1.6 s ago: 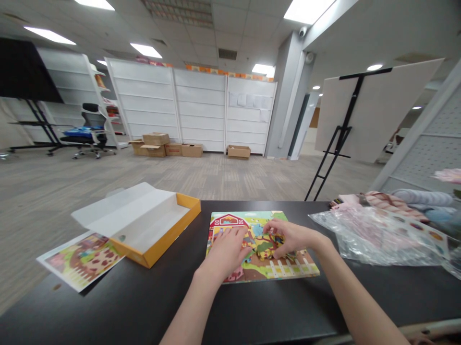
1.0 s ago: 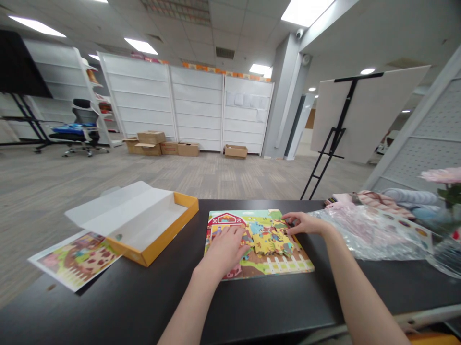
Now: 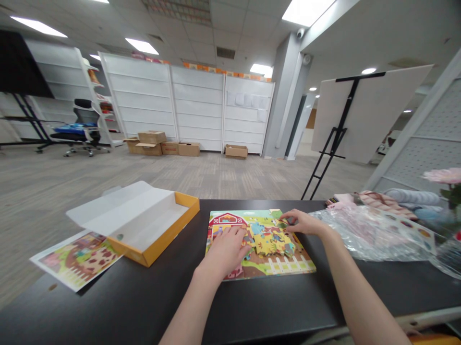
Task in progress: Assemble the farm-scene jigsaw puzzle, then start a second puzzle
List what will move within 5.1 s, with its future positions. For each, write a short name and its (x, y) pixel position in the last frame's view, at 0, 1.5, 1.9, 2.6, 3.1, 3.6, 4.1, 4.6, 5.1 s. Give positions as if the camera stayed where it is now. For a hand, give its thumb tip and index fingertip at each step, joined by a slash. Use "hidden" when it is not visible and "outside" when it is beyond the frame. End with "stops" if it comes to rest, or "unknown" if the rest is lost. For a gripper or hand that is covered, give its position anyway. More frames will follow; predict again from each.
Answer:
small yellow-orange puzzle piece cluster: hidden hidden hidden hidden hidden hidden hidden (217, 259) (211, 249)
left hand: (249, 246)/(247, 236) (248, 248)/(247, 234) (252, 258)/(248, 229) (248, 257)/(249, 235) (251, 268)/(251, 242) (257, 284)/(256, 247) (239, 236)/(239, 237) (227, 279)/(227, 248) (216, 259)/(216, 241)
right hand: (287, 230)/(281, 220) (278, 229)/(279, 221) (279, 229)/(279, 222) (266, 230)/(269, 231) (270, 243)/(272, 241) (276, 261)/(276, 253) (270, 245)/(275, 245) (252, 237)/(248, 227) (251, 249)/(254, 242)

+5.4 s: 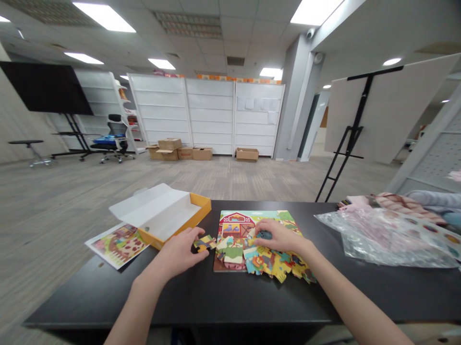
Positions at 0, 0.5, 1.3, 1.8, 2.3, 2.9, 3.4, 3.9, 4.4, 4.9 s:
pale green corner puzzle piece: hidden hidden (246, 227) (249, 222) (230, 219) (226, 215) stops
left hand: (206, 249)/(206, 236) (243, 269)/(244, 245) (256, 226)/(253, 223) (250, 232)/(254, 220) (230, 222)/(228, 217) (226, 217)/(226, 212) (226, 218)/(224, 212) (226, 218)/(223, 209) (204, 255)/(206, 239) (217, 256)/(215, 240)
right hand: (254, 243)/(256, 239) (260, 232)/(260, 230) (250, 245)/(251, 241) (257, 221)/(263, 229) (259, 229)/(261, 231) (290, 209)/(287, 211) (282, 217)/(280, 215) (282, 217)/(280, 216) (275, 218)/(273, 220) (270, 227)/(269, 232)

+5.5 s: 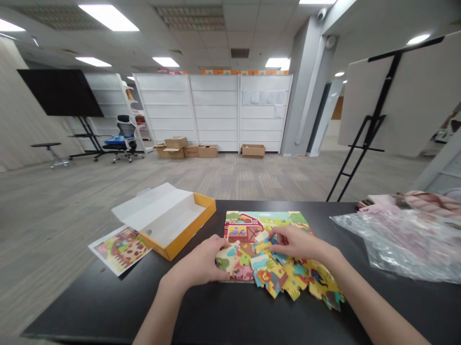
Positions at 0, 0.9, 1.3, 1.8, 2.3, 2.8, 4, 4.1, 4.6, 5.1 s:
green and cream edge puzzle piece: (224, 262) (218, 260) (217, 243) (244, 214) (243, 214) (241, 216) stops
left hand: (229, 277)/(231, 252) (214, 270)/(215, 253) (216, 250)/(215, 239) (236, 239)/(231, 226) (239, 236)/(234, 225) (238, 237)/(232, 226) (235, 234)/(230, 228) (229, 238)/(227, 231) (220, 275)/(220, 251) (212, 246)/(213, 234)
right hand: (270, 249)/(273, 244) (249, 234)/(252, 236) (220, 239)/(221, 237) (247, 211)/(247, 211) (244, 212)/(245, 210) (241, 221)/(239, 216) (240, 221)/(237, 216) (240, 221)/(237, 215) (240, 206)/(236, 200) (279, 226)/(280, 229)

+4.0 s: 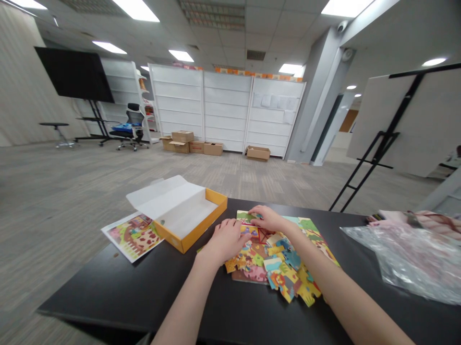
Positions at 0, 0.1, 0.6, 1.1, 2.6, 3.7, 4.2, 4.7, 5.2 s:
bunch of orange, teal and grey puzzle pieces: hidden hidden (282, 278) (282, 278) (251, 271) (235, 281) (228, 275) (195, 285) (194, 284)
left hand: (250, 233)/(242, 226) (245, 236)/(241, 229) (235, 272)/(234, 248) (225, 242)/(226, 230) (257, 295)/(256, 266) (233, 295)/(238, 266) (228, 281)/(231, 265) (196, 287)/(199, 270) (193, 279)/(198, 263)
right hand: (251, 221)/(248, 215) (251, 221)/(248, 215) (259, 205)/(255, 200) (295, 230)/(294, 233) (288, 247)/(293, 247) (288, 244)/(293, 245) (288, 242)/(293, 244) stops

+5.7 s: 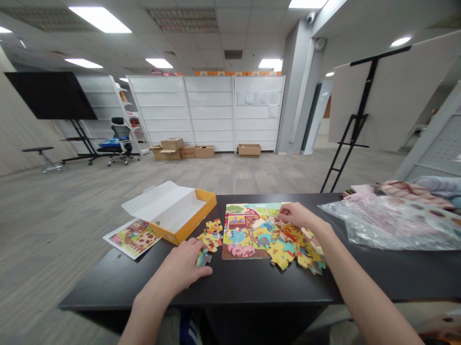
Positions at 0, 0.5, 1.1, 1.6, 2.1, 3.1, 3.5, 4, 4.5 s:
bunch of orange, teal and grey puzzle pieces: (202, 259) (194, 265) (184, 273) stops
bunch of multicolored puzzle pieces: (311, 260) (311, 260) (311, 260) (313, 260) (328, 254) (347, 244) stops
yellow puzzle pieces: hidden hidden hidden hidden (306, 252) (306, 253) (317, 254) (320, 250) (325, 224)
yellow and teal puzzle piece cluster: (281, 254) (281, 254) (288, 251) (285, 253) (283, 255) (285, 280) (288, 279) (283, 277) (283, 277)
left hand: (207, 267)/(205, 253) (219, 268)/(224, 248) (294, 264)/(288, 244) (287, 265)/(285, 251) (283, 266)/(287, 250) (284, 302)/(288, 281) (290, 296)/(285, 279) (282, 267)/(277, 260) (233, 243)/(238, 232)
right hand: (276, 218)/(282, 219) (290, 241)/(290, 226) (289, 242)/(291, 227) (306, 268)/(306, 249) (319, 256)/(317, 250) (308, 259)/(304, 246) (317, 261)/(312, 245) (325, 256)/(320, 249) (330, 223)/(326, 221)

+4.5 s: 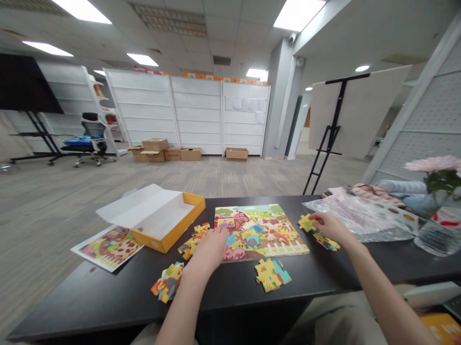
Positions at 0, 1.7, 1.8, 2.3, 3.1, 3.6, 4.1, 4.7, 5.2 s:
blue and yellow puzzle piece: hidden hidden hidden hidden (241, 223) (240, 226) (248, 228) (253, 227) (253, 227)
blue puzzle piece: hidden hidden hidden hidden (273, 242) (273, 242) (273, 242) (270, 239) (260, 213)
left hand: (223, 246)/(228, 235) (227, 242)/(232, 240) (234, 243)/(231, 240) (235, 246)/(239, 238) (233, 242)/(244, 226) (234, 246)/(236, 233) (220, 245)/(223, 232) (247, 245)/(248, 235) (263, 254)/(258, 239)
right hand: (312, 222)/(308, 220) (256, 235)/(256, 233) (258, 237)/(258, 233) (269, 254)/(263, 237) (242, 228)/(241, 221) (239, 227)/(239, 224) (255, 238)/(249, 228) (277, 248)/(273, 233) (259, 211)/(259, 209)

